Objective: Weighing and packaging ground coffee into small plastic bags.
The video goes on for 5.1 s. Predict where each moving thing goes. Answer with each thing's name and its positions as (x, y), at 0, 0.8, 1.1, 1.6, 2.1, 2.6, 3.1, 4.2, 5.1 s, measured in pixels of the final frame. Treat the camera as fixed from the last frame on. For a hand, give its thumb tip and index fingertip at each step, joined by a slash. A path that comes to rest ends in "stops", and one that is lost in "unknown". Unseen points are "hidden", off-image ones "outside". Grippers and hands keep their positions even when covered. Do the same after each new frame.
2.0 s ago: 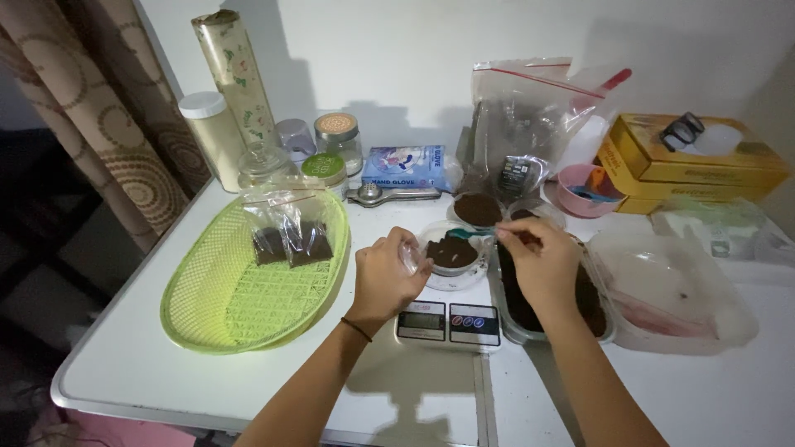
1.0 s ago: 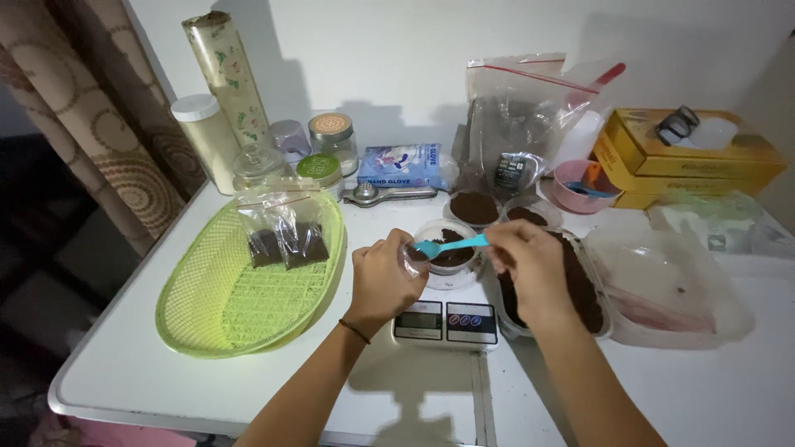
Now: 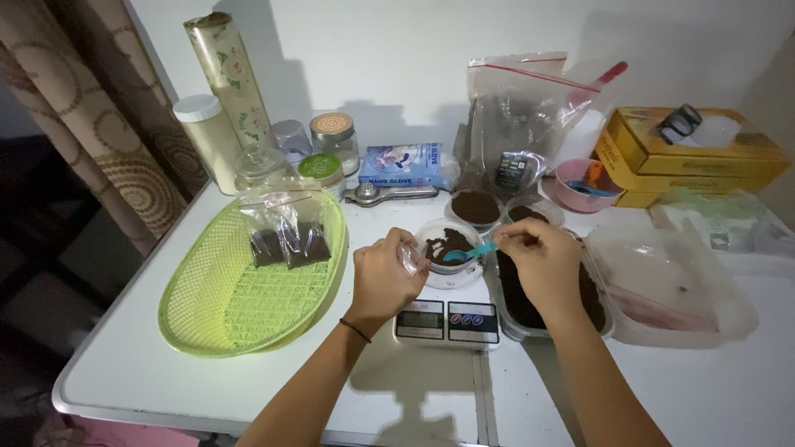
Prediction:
turquoise plastic spoon: (475, 252) (462, 240) (438, 252) (471, 233) (465, 247) (467, 237) (451, 233) (479, 227) (476, 240)
right hand: (499, 240)/(499, 234) (499, 230)/(496, 230) (464, 249)/(460, 238) (498, 226)/(495, 220) (498, 238)/(495, 232) (508, 226)/(504, 227) (483, 232)/(485, 226) (495, 232)/(498, 226) (513, 232)/(510, 230)

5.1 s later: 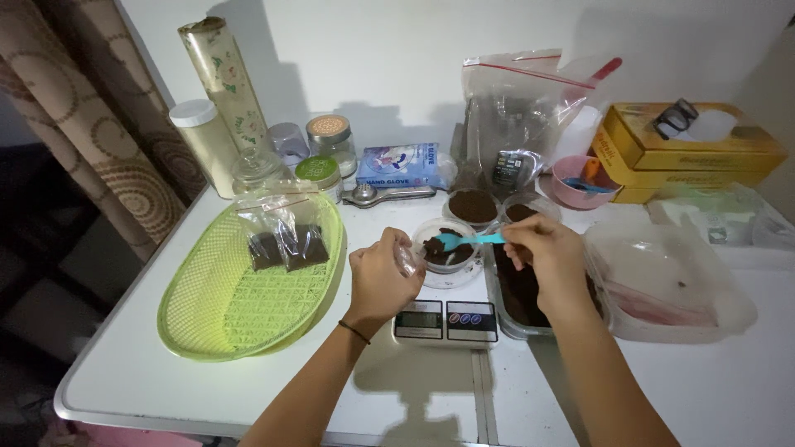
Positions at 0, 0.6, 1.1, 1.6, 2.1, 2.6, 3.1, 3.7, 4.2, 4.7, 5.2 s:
turquoise plastic spoon: (473, 240) (439, 242) (472, 238) (462, 256) (475, 237) (439, 250) (474, 229) (457, 255) (458, 256) (472, 237) (444, 247)
right hand: (509, 230)/(506, 229) (470, 245)/(472, 233) (488, 240)/(491, 231) (488, 251)/(487, 242) (513, 229)/(511, 229) (471, 249)/(472, 238) (496, 229)/(501, 225) (484, 254)/(484, 243) (489, 250)/(488, 248) (509, 228)/(509, 231) (483, 241)/(479, 237)

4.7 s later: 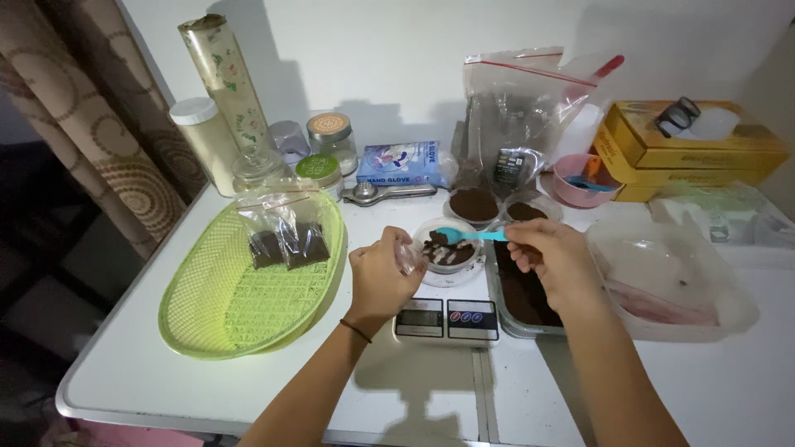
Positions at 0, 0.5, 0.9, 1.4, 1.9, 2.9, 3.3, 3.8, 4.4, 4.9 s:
turquoise plastic spoon: (473, 236) (445, 246) (437, 248) (464, 247) (464, 251) (470, 249) (468, 236) (436, 248) (452, 245) (455, 236)
right hand: (510, 227)/(511, 230) (484, 240)/(481, 236) (467, 253)/(467, 239) (487, 248)/(488, 236) (498, 241)/(498, 236) (507, 234)/(505, 233) (508, 225)/(508, 223) (462, 249)/(461, 238) (473, 246)/(470, 242) (488, 235)/(468, 242)

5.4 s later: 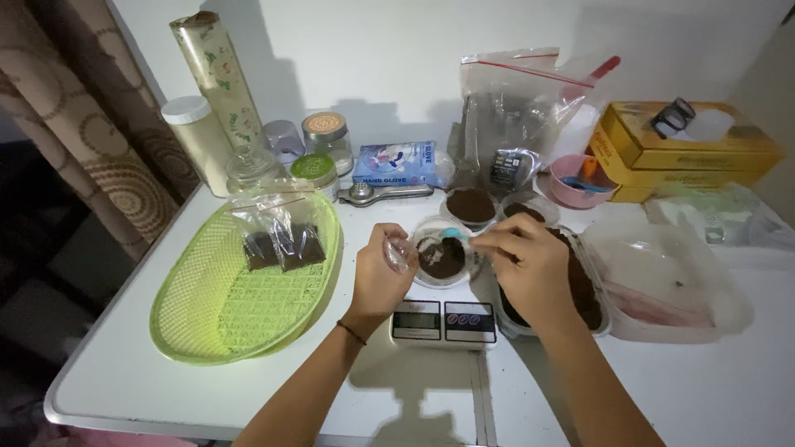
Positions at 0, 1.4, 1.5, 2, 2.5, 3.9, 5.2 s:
turquoise plastic spoon: (462, 236) (440, 247) (433, 245) (460, 254) (470, 243) (461, 252) (470, 236)
left hand: (415, 254)/(405, 239) (430, 264)/(409, 244) (428, 265)/(409, 244) (415, 252)/(400, 237) (416, 254)/(403, 238) (425, 264)/(409, 247) (426, 271)/(412, 247)
right hand: (492, 237)/(472, 244) (474, 246)/(474, 231) (463, 249)/(462, 241) (488, 247)/(487, 239) (507, 230)/(507, 230) (479, 245)/(470, 249) (510, 226)/(510, 224)

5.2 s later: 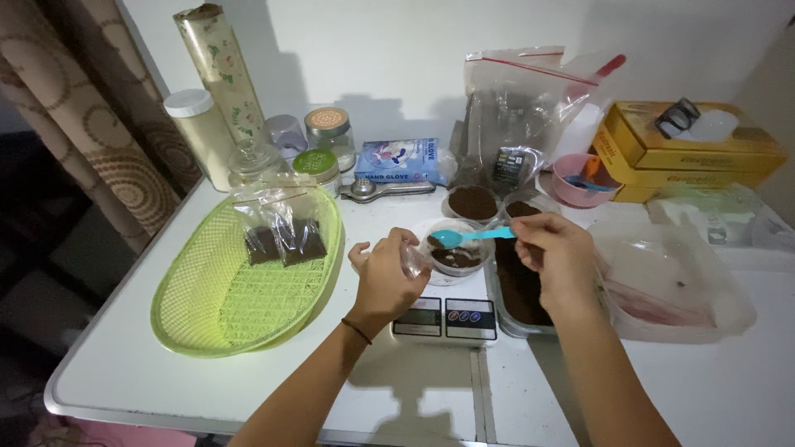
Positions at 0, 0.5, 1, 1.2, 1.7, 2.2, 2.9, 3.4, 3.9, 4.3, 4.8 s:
turquoise plastic spoon: (475, 235) (455, 234) (475, 237) (469, 240) (475, 236) (475, 246) (470, 226) (459, 230) (457, 226) (456, 230) (461, 244)
small clear zip bag: (412, 258) (407, 252) (403, 249) (402, 249) (403, 249) (397, 248) (398, 246) stops
small clear plastic cup of coffee grounds: (455, 247) (455, 247) (455, 247) (455, 247) (455, 247) (455, 247) (451, 248) (440, 243) stops
left hand: (430, 269)/(417, 245) (428, 258)/(414, 241) (418, 256)/(413, 238) (419, 257)/(414, 238) (419, 255)/(414, 239) (418, 251)/(409, 239) (425, 249)/(399, 234) (415, 241)/(395, 223) stops
right hand: (516, 225)/(515, 224) (495, 235)/(497, 224) (509, 228)/(509, 223) (503, 230)/(507, 222) (509, 229)/(509, 222) (503, 232)/(498, 227) (491, 230)/(489, 223) (481, 237)/(465, 231) (482, 237)/(469, 234) (482, 235)/(473, 232) (486, 240)/(479, 239)

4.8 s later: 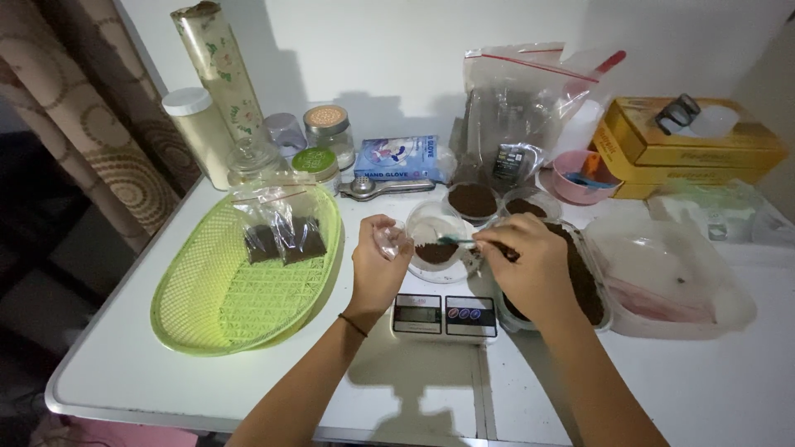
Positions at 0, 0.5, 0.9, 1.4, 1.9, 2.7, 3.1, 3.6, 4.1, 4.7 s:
turquoise plastic spoon: (458, 241) (465, 244) (463, 231) (433, 242) (459, 241) (470, 236) (449, 243) (452, 219) (449, 245) (440, 234)
small clear zip bag: (390, 241) (400, 245) (408, 251) (407, 252) (398, 244) (402, 248) (409, 252) (400, 247) (398, 241) (396, 241)
left hand: (411, 239)/(392, 222) (419, 252)/(399, 233) (430, 255)/(409, 238) (429, 253)/(406, 236) (418, 247)/(407, 232) (419, 257)/(409, 237) (427, 264)/(414, 239) (419, 253)/(401, 237) (421, 238)/(400, 231) (414, 237)/(402, 226)
right hand: (483, 237)/(476, 235) (499, 237)/(494, 234) (503, 228)/(503, 223) (465, 247)/(464, 239) (486, 245)/(486, 238) (510, 234)/(504, 233) (491, 241)/(488, 233) (485, 233)/(485, 222) (469, 250)/(461, 245) (464, 243)/(462, 240)

